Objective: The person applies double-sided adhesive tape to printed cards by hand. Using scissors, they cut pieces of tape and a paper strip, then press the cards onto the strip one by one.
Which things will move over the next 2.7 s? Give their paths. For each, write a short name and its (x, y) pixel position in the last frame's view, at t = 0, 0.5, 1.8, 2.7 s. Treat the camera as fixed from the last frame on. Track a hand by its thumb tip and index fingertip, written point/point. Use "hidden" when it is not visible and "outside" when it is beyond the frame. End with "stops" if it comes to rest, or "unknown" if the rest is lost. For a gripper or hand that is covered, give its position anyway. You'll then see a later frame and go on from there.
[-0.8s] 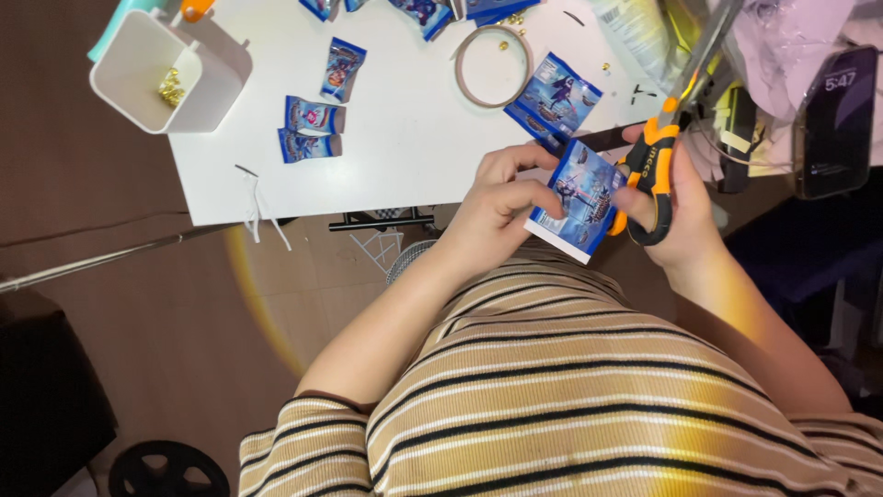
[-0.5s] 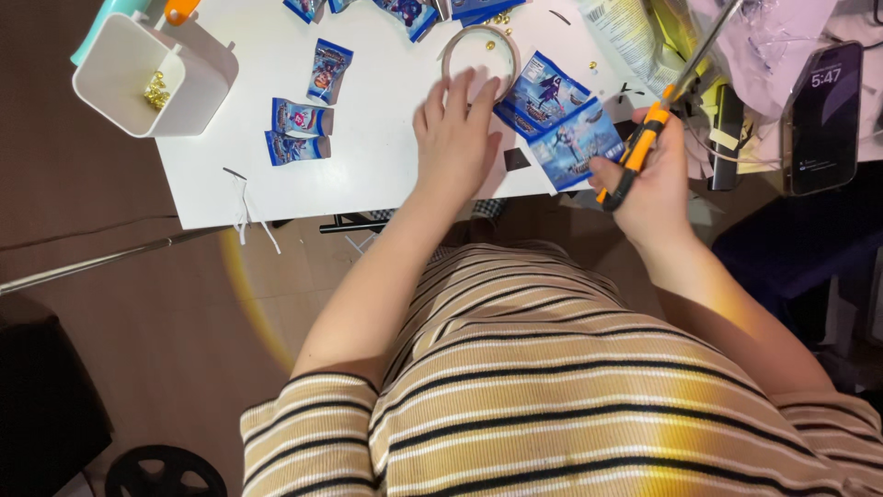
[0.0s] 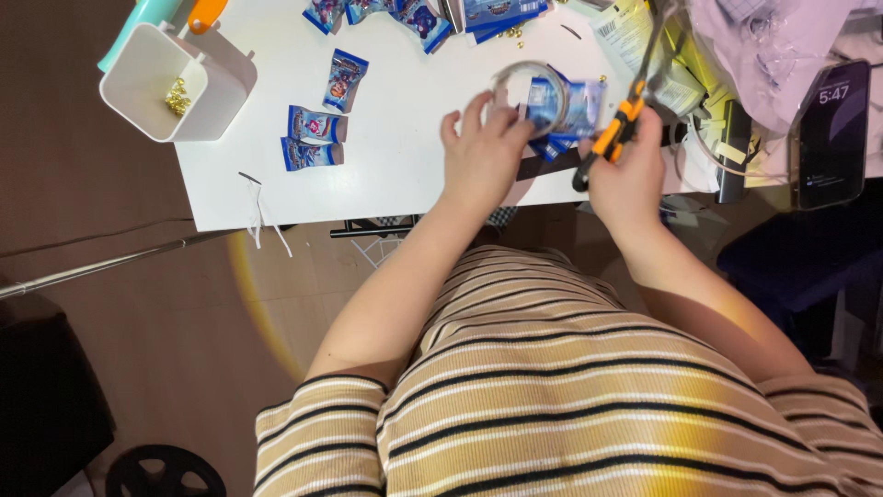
orange and black scissors: (632, 102) (588, 156) (544, 150) (573, 134)
left hand: (520, 145)/(527, 127) (518, 159)/(514, 128) (265, 217)/(264, 212) (255, 217)/(256, 222)
right hand: (586, 145)/(626, 108) (618, 196)/(618, 137) (564, 184)/(565, 128) (571, 181)/(599, 119)

